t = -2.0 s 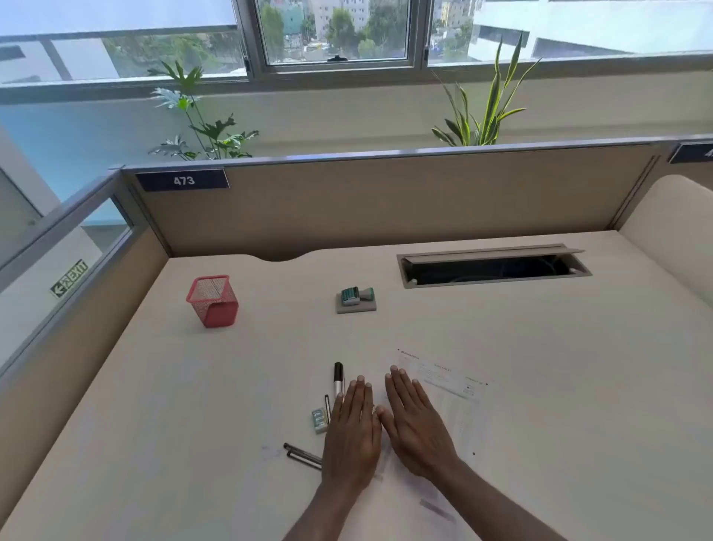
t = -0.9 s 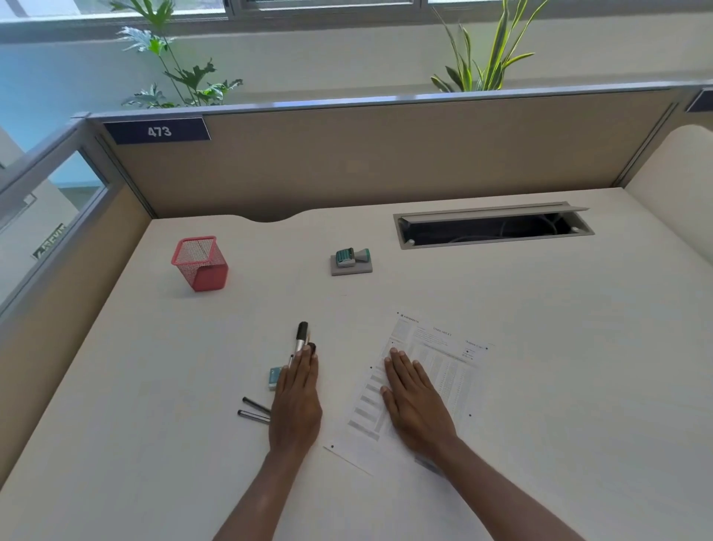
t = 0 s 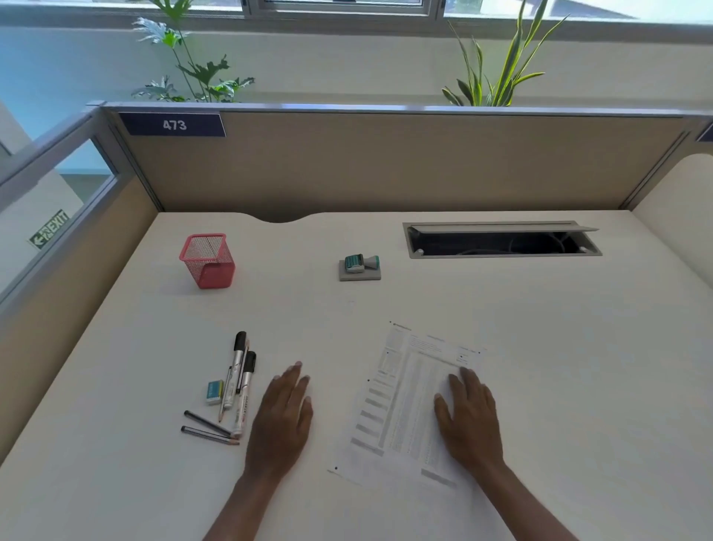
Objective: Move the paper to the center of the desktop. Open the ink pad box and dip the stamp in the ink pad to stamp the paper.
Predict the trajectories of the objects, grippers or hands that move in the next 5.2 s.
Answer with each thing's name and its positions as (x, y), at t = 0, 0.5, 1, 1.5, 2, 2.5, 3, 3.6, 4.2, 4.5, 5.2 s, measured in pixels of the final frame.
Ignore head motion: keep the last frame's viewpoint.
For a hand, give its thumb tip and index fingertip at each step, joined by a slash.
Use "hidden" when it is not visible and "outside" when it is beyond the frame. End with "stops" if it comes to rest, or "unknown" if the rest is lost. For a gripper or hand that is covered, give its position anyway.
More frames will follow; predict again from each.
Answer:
printed paper sheet: (414, 411) (373, 401) (368, 395) stops
teal and grey stamp: (361, 263) (361, 263) (361, 263) (361, 263) (361, 263) (367, 272) (367, 292) stops
grey ink pad box: (360, 272) (360, 272) (360, 272) (360, 272) (360, 272) (360, 272) (360, 272) (358, 270) (358, 267) (357, 264) (356, 258)
left hand: (305, 402)/(308, 381) (334, 429)/(326, 382) (334, 423)/(323, 380) (315, 336)/(305, 314) (344, 291)/(325, 259) (346, 287)/(331, 249) (344, 285)/(327, 249) (342, 284)/(331, 252) (343, 283)/(333, 254) (344, 282)/(329, 250) (347, 279)/(335, 257)
right hand: (442, 400)/(454, 389) (390, 373)/(398, 349) (410, 359)/(411, 356) (398, 302)/(402, 291) (375, 268)/(377, 252) (379, 276)/(379, 269) (372, 294)/(378, 277) (373, 280)/(371, 263) (374, 267)/(370, 259) (371, 248)/(371, 253) (378, 305)/(377, 286)

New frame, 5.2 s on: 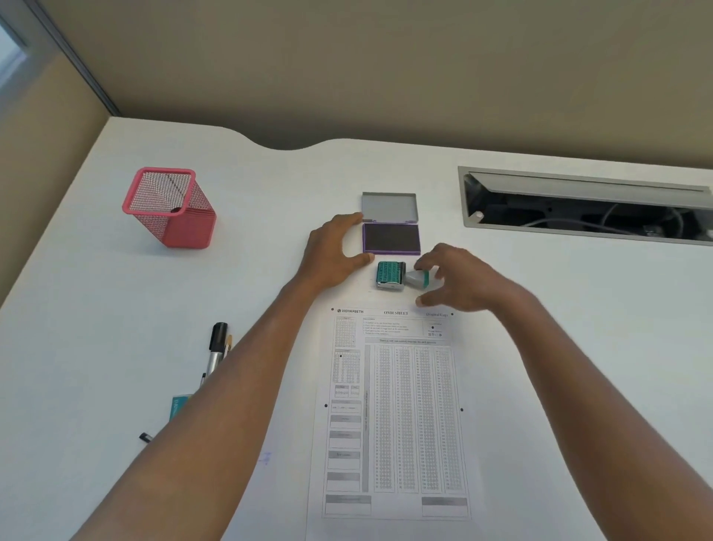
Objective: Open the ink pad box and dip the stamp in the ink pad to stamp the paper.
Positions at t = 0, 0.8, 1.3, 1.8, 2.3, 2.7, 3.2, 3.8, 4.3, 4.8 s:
teal and grey stamp: (400, 276) (400, 224) (392, 230) (383, 232) (384, 225) (383, 231) (386, 240) (437, 289) (462, 396) (475, 532)
grey ink pad box: (391, 229) (385, 229) (382, 228) (377, 229) (376, 230) (374, 230) (381, 226) (390, 226) stops
left hand: (373, 254)/(359, 217) (371, 251)/(366, 218) (371, 251)/(368, 219) (370, 250)/(367, 221) (371, 251)/(367, 222) (371, 252)/(368, 222) (372, 252)/(367, 223) (347, 275)/(340, 238) (351, 419)/(343, 370) (350, 468)/(338, 396)
right hand: (416, 301)/(415, 268) (395, 216)/(408, 222) (386, 225)/(398, 227) (388, 216)/(391, 216) (394, 199)/(392, 203) (393, 211)/(391, 214) (389, 236)/(394, 229) (434, 294)/(449, 287) (460, 408)/(481, 419) outside

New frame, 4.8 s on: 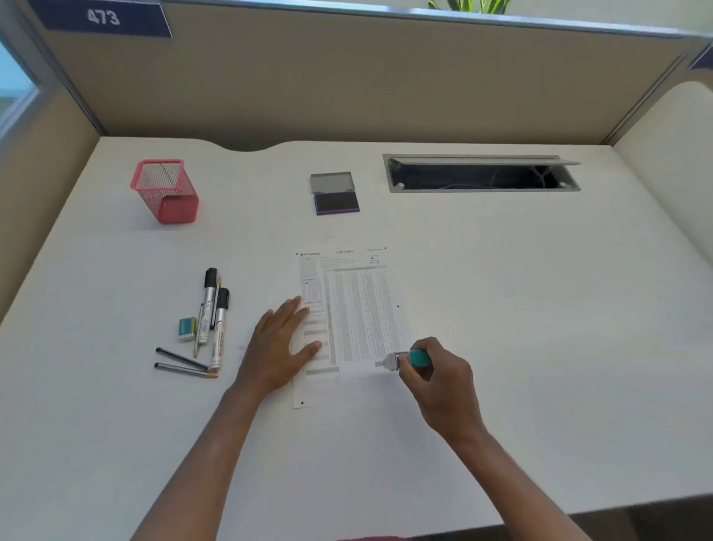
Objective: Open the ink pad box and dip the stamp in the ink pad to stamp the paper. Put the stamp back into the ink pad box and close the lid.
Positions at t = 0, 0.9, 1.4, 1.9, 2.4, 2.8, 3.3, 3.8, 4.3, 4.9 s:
teal and grey stamp: (404, 359) (396, 380) (395, 376) (391, 365) (390, 357) (413, 280) (391, 256) (370, 249) (364, 252) (376, 241)
left hand: (318, 342)/(306, 306) (317, 341)/(306, 304) (316, 341)/(306, 304) (317, 340)/(306, 304) (317, 339)/(305, 303) (319, 340)/(304, 301) (294, 268)/(291, 255) (318, 179)/(304, 167) (306, 169)/(311, 174) (321, 204)/(320, 183)
right hand: (401, 358)/(416, 363) (395, 381)/(410, 385) (397, 371)/(406, 379) (396, 358)/(400, 365) (398, 346)/(406, 356) (421, 283)/(422, 284) (403, 257)/(395, 264) (373, 254)/(374, 249) (369, 254)/(371, 248) (382, 243)/(383, 237)

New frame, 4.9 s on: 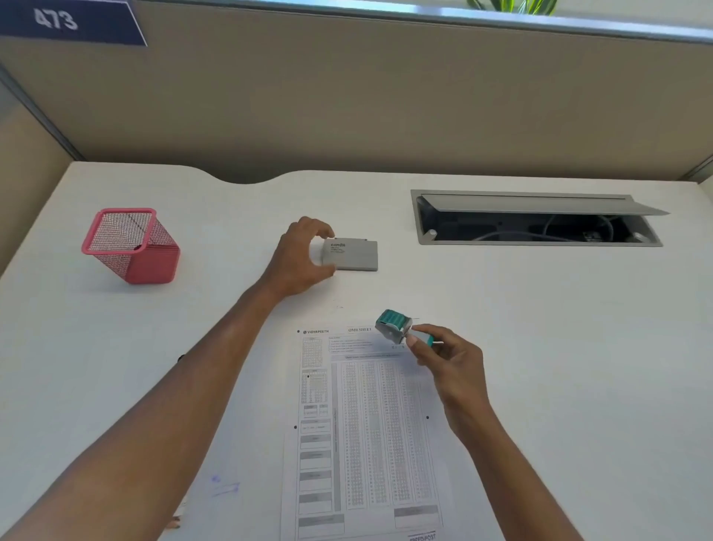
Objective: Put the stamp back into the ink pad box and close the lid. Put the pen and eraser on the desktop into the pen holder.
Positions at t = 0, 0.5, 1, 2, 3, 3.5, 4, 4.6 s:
teal and grey stamp: (401, 329) (374, 250) (353, 249) stops
black-capped marker: (173, 419) (173, 419) (173, 419) (173, 419) (170, 407) outside (34, 196) (90, 225)
black-capped marker: (177, 482) (177, 482) (177, 482) (177, 482) (190, 449) (89, 249) (70, 229) (106, 236)
left hand: (331, 266)/(331, 238) (332, 273)/(315, 220) (333, 270)/(316, 224) (209, 282)/(212, 274) (181, 363)/(166, 367) outside outside (74, 201)/(73, 196)
right hand: (410, 337)/(412, 327) (385, 255)/(384, 248) (364, 250)/(363, 242) (324, 287)/(322, 300) (200, 387)/(212, 382) (168, 203)/(168, 191) (128, 213)/(130, 199) (125, 236)/(125, 229)

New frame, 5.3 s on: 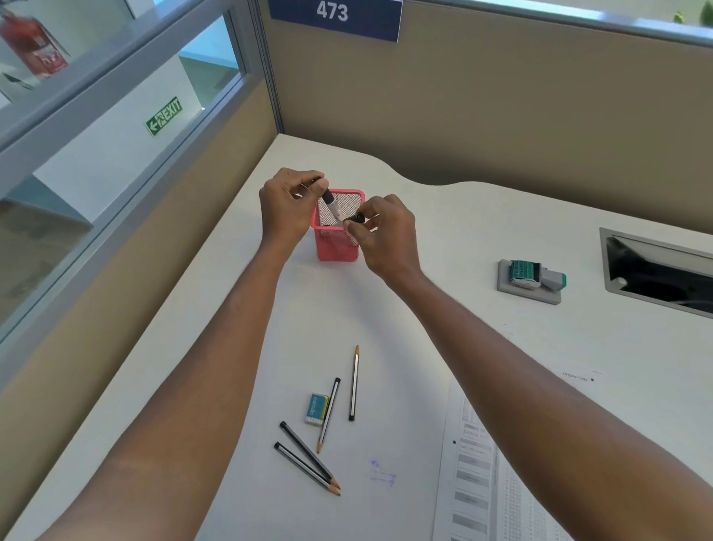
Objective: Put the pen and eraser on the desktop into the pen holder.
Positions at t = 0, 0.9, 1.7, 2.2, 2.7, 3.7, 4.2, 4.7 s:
striped ballpoint pen: (354, 384) (354, 383) (376, 204) (339, 215) (329, 221) stops
striped ballpoint pen: (329, 415) (329, 415) (332, 397) (318, 300) (322, 229) (356, 217) hidden hidden
black ballpoint pen: (309, 453) (309, 453) (309, 453) (309, 453) (309, 453) (309, 453) (309, 453) (297, 438)
striped ballpoint pen: (306, 469) (306, 469) (306, 469) (306, 469) (306, 469) (306, 469) (306, 469) (286, 452)
teal-sleeved eraser: (317, 408) (317, 408) (317, 408) (317, 408) (317, 408) (324, 399) (319, 205) (325, 244)
left hand: (320, 182)/(319, 174) (312, 275)/(299, 283) (337, 357)/(329, 364) (293, 280)/(296, 282) (294, 222)/(295, 222) (329, 379)/(320, 373) (320, 189)/(311, 192) (341, 200)/(325, 200)
right hand: (349, 226)/(358, 223) (353, 336)/(378, 336) (397, 193)/(399, 199) (344, 204)/(348, 201) (349, 221)/(351, 222) (364, 203)/(363, 205) (406, 241)/(398, 248) (280, 460)/(306, 421)

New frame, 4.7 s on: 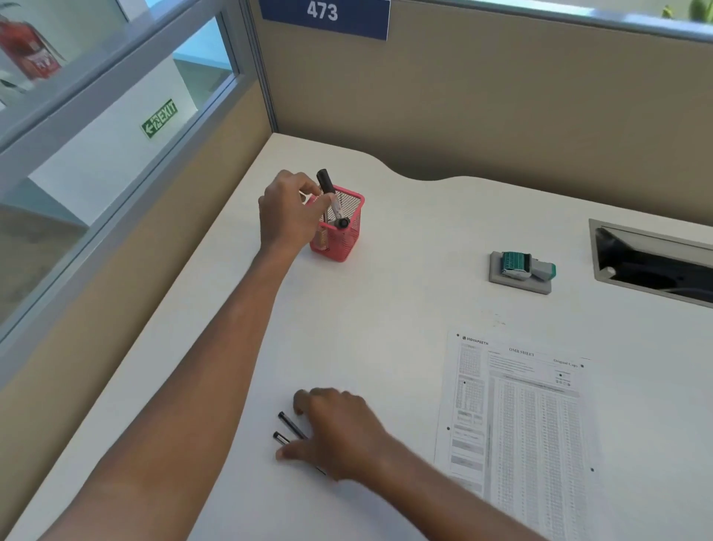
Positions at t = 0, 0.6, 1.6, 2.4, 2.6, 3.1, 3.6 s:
black ballpoint pen: (295, 428) (319, 375) (388, 266) (359, 199) (356, 204) hidden hidden
striped ballpoint pen: (285, 442) (320, 383) (291, 228) (313, 200) (308, 210) hidden hidden
left hand: (334, 195)/(319, 196) (296, 297)/(298, 303) (286, 247)/(285, 238) (323, 198)/(311, 185) (312, 187)/(300, 194) (314, 189)/(293, 182) (357, 224)/(318, 177)
right hand: (279, 448)/(304, 410) (333, 396)/(335, 396) (396, 263)/(389, 272) (366, 189)/(367, 193) (357, 196)/(361, 198) (420, 210)/(414, 218) (469, 253)/(462, 258)

